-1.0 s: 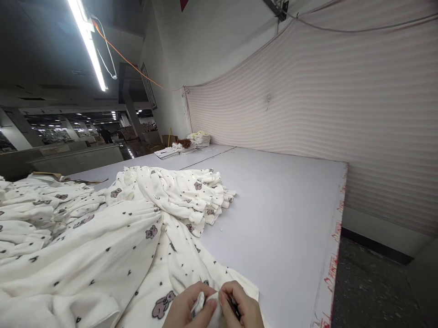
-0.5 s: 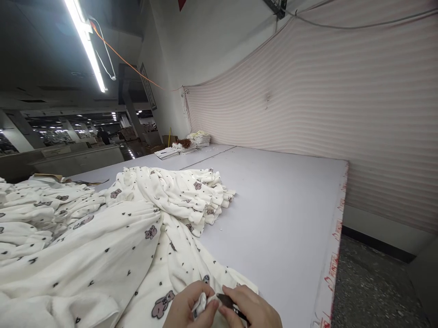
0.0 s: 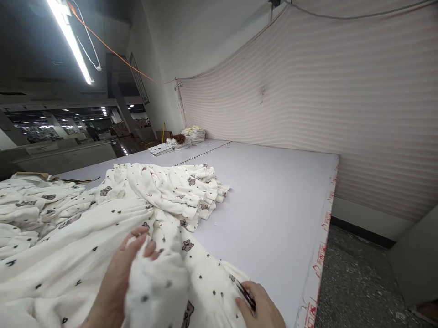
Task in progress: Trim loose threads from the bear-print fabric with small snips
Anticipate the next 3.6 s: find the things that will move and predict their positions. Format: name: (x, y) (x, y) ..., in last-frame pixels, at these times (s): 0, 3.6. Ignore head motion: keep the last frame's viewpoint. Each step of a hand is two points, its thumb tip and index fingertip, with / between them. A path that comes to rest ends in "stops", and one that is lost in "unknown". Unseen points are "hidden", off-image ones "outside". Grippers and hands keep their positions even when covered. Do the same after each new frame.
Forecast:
small black thread snips: (245, 294) (259, 308)
white bear-print fabric bundle: (123, 269) (125, 281)
left hand: (159, 239)/(159, 238) (190, 276)/(189, 277)

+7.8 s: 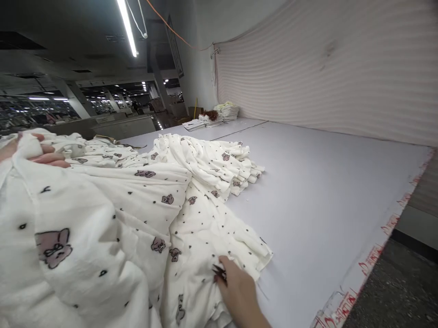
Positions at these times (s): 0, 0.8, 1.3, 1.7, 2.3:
small black thread snips: (220, 272) (249, 277) (270, 255) (273, 257) (280, 252)
white bear-print fabric bundle: (130, 237) (149, 234) (176, 216) (181, 217) (180, 216)
right hand: (222, 279)/(216, 259) (242, 271)/(232, 251) (270, 256)/(264, 238) (260, 249)/(260, 255) (264, 245)/(256, 245)

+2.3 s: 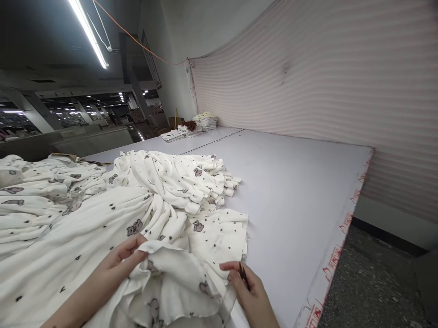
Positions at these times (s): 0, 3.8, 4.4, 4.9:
small black thread snips: (244, 275) hidden (249, 268) (248, 270)
white bear-print fabric bundle: (123, 255) (148, 242) (149, 236) (149, 238)
left hand: (152, 247)/(149, 260) (215, 280)/(219, 273) (218, 266)/(224, 267) (215, 267)/(224, 267)

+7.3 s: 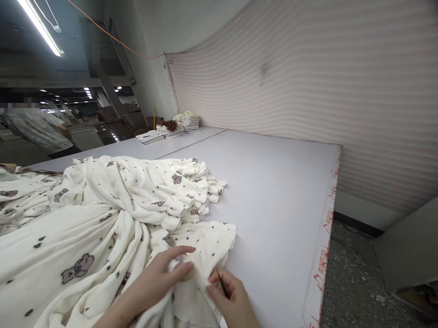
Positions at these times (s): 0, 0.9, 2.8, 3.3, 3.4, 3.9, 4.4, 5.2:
small black thread snips: (222, 283) (236, 268) (220, 275) (220, 263) (218, 277) (220, 245) (218, 272) (209, 264)
white bear-print fabric bundle: (109, 269) (123, 249) hidden hidden hidden (99, 260) (89, 267) (84, 268)
left hand: (187, 258)/(190, 249) (201, 272)/(208, 274) unknown
right hand: (208, 282)/(208, 286) (231, 273)/(226, 267) (208, 273)/(203, 271) (220, 273)/(216, 265) (221, 278)/(217, 279) (210, 242)/(212, 253) (209, 274)/(205, 276) (198, 259)/(198, 261)

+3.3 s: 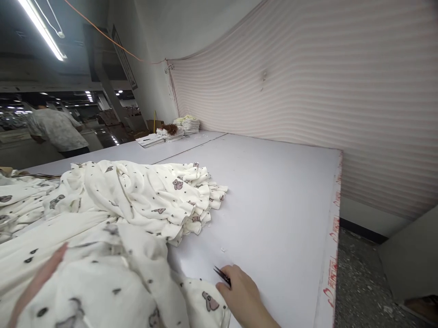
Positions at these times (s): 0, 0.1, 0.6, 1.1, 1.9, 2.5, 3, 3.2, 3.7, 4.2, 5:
small black thread snips: (223, 276) (221, 292) (224, 258) (222, 288) (213, 280) (203, 290) (210, 295) (205, 291) (215, 257) (129, 261) (235, 298)
white bear-print fabric bundle: hidden hidden (88, 279) (73, 288) (63, 292) (56, 294) (51, 300) (45, 302) outside hidden hidden
right hand: (224, 288)/(219, 279) (224, 293)/(221, 294) (214, 255)/(216, 267) (213, 291)/(209, 293) (200, 274)/(201, 276) (198, 285)/(196, 285) (196, 296)/(191, 298) (196, 292)/(193, 307) (209, 255)/(213, 266) (103, 262)/(105, 275) (221, 270)/(215, 258)

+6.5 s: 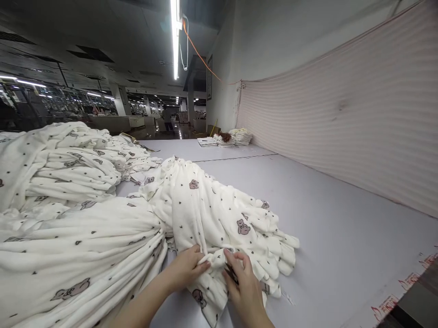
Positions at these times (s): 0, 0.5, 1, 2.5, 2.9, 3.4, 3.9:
small black thread snips: (232, 273) (251, 291) (234, 295) (230, 311) (223, 303) (215, 306) (214, 318)
white bear-print fabric bundle: (219, 228) (219, 226) (217, 236) (209, 236) (207, 235) (207, 233) (205, 232)
left hand: (210, 259)/(205, 270) (194, 252)/(199, 259) (151, 311)/(165, 278) (187, 314)/(195, 319) (193, 300)/(195, 298) (197, 311)/(199, 308) (191, 307)/(192, 306)
right hand: (228, 271)/(223, 253) (237, 280)/(237, 271) (224, 285)/(220, 285) (211, 316)/(209, 307) (210, 296)/(209, 297) (205, 293)/(204, 305) (197, 316)/(193, 303)

